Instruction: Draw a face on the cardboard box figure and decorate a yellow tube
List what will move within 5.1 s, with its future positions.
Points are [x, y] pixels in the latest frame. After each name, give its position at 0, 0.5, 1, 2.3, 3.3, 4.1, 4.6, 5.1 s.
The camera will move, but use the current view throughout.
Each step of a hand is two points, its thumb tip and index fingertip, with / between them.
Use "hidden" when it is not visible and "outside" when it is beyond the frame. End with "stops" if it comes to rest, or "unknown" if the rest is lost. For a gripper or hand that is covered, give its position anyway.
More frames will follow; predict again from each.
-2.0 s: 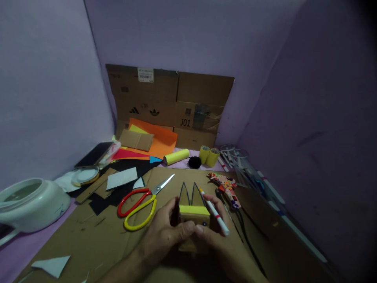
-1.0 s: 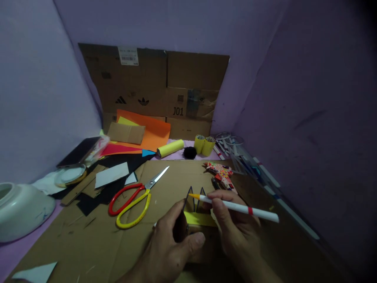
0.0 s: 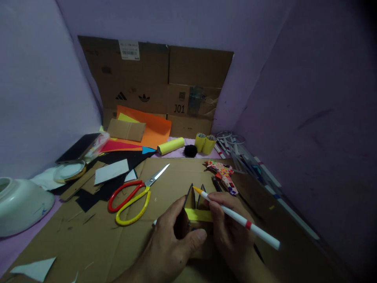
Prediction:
left hand: [204, 230]/[201, 199] [206, 231]/[204, 204] [205, 232]/[202, 207] [204, 231]/[199, 208] [205, 234]/[200, 212] [203, 233]/[200, 200] stops
right hand: [211, 204]/[207, 201] [209, 206]/[204, 207] [210, 207]/[205, 211] [209, 211]/[203, 215] [208, 212]/[203, 213] [213, 204]/[208, 200] [214, 205]/[209, 203] [215, 204]/[210, 202]

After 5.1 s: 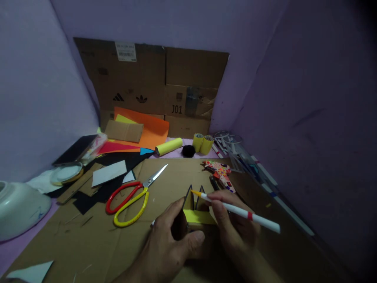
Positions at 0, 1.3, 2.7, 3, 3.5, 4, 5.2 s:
right hand: [212, 203]/[207, 202] [214, 201]/[209, 203] [209, 209]/[204, 214] [211, 206]/[205, 207] [211, 206]/[206, 211] [213, 206]/[208, 213] [214, 205]/[209, 215]

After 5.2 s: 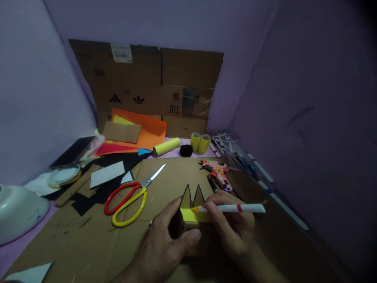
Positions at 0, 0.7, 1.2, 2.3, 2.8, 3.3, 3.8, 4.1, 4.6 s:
right hand: [210, 202]/[205, 212] [211, 203]/[205, 207] [209, 203]/[205, 213] [206, 205]/[200, 205] [203, 209]/[198, 215] [203, 208]/[197, 212] [208, 201]/[203, 200] [205, 205]/[201, 211] [209, 201]/[204, 205]

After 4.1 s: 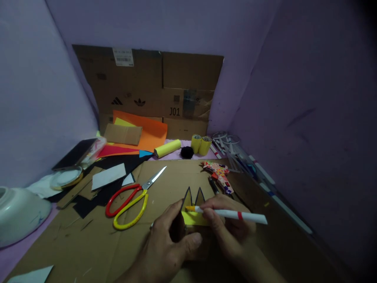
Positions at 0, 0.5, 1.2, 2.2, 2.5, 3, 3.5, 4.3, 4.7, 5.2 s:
white marker with yellow tip: [227, 214] [232, 211] [228, 213] [229, 215] [225, 218] [230, 213] [232, 213] stops
right hand: [206, 209]/[202, 214] [210, 204]/[205, 208] [208, 208]/[203, 215] [208, 209]/[202, 209] [205, 214]/[199, 218] [208, 206]/[202, 205] [209, 206]/[204, 206] [211, 203]/[206, 201] [212, 205]/[207, 211] [211, 205]/[205, 206]

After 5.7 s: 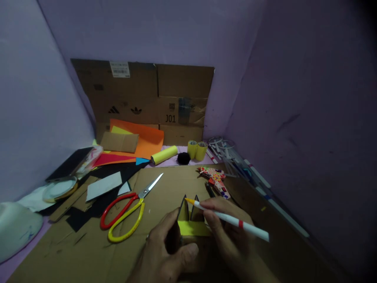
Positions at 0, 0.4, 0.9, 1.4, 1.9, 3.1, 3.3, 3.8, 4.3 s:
left hand: [197, 244]/[194, 209] [194, 246]/[190, 210] [194, 246]/[188, 209] [194, 246]/[185, 208] [195, 247]/[188, 209] [195, 244]/[188, 209] [196, 246]/[193, 211] [195, 244]/[188, 209] [196, 247]/[192, 211]
right hand: [206, 211]/[200, 209] [204, 214]/[198, 215] [203, 215]/[198, 220] [203, 217]/[198, 223] [205, 218]/[199, 222] [204, 219]/[199, 224] [205, 216]/[198, 216] [204, 217]/[199, 224] [205, 218]/[198, 220]

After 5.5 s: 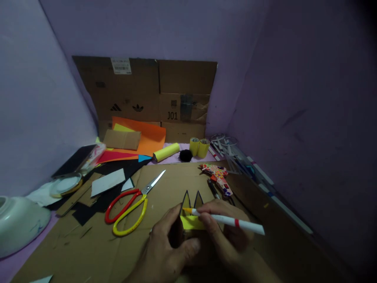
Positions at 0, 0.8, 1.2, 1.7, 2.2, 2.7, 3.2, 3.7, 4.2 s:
white marker with yellow tip: [224, 219] [235, 213] [229, 214] [228, 216] [227, 217] [229, 214] [230, 217] [231, 217] [233, 218]
right hand: [204, 216]/[198, 217] [211, 207]/[206, 206] [209, 208]/[205, 218] [208, 211]/[203, 218] [206, 211]/[201, 216] [207, 209]/[202, 208] [208, 211]/[203, 208] [209, 210]/[202, 207] [211, 211]/[205, 212]

